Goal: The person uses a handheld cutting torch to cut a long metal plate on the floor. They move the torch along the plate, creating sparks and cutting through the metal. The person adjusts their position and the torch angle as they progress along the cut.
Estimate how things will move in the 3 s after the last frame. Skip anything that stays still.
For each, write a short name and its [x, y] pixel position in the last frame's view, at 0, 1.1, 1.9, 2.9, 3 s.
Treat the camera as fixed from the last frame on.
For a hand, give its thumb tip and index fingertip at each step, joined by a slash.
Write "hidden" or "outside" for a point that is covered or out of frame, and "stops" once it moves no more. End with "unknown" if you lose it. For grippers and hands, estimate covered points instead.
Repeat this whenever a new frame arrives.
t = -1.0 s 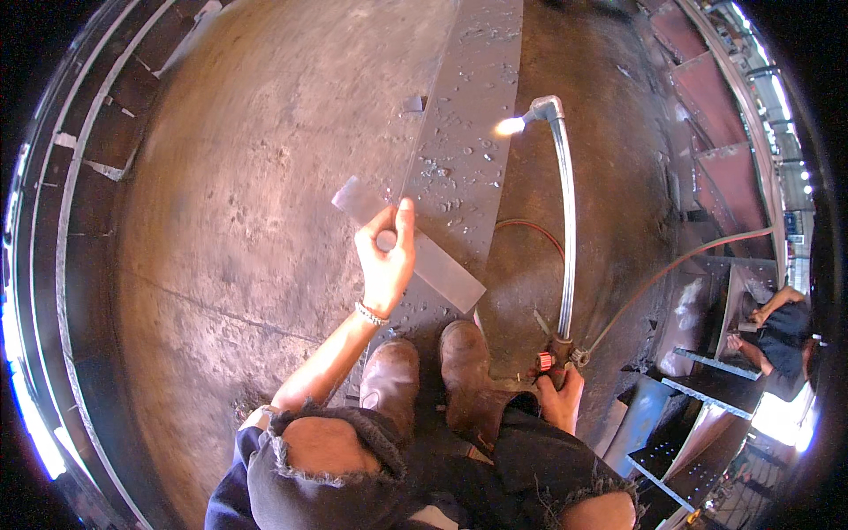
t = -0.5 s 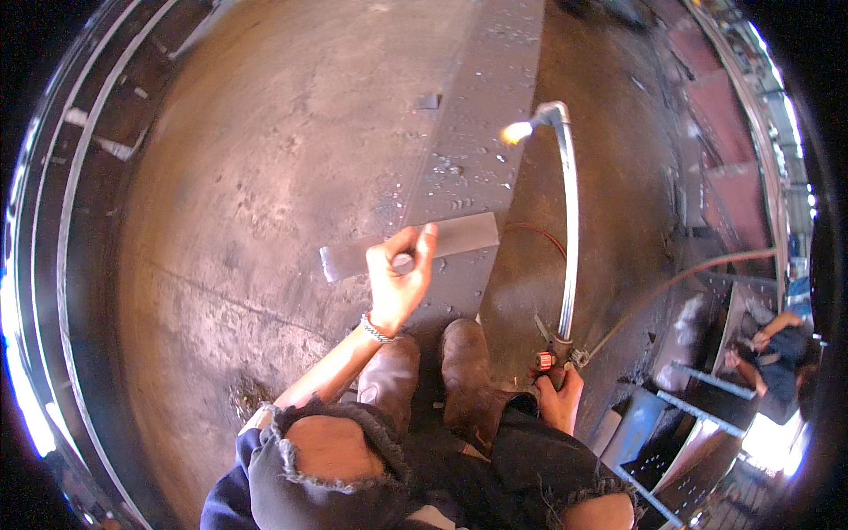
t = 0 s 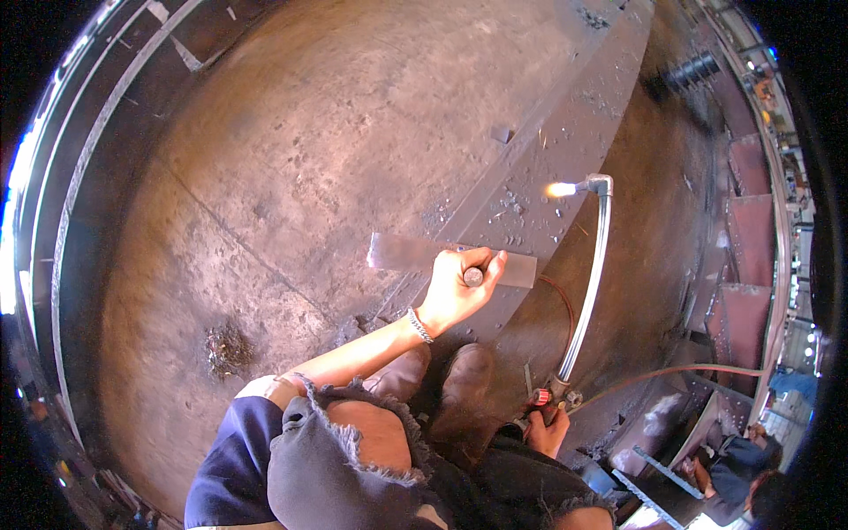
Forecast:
lit cutting torch: [591, 295] [564, 280] [507, 293] [654, 442] [655, 454]
flat metal guide bar with round handle: [453, 261] [432, 256] [479, 265] [470, 261] [470, 263]
left hand: [503, 257]/[485, 275] [507, 259]/[498, 275] [463, 238]/[450, 258] [461, 220]/[454, 215] [460, 218]/[455, 213]
right hand: [534, 413]/[541, 405] [528, 408]/[536, 406] [503, 399]/[516, 379] [554, 472]/[566, 466] [560, 482]/[573, 473]

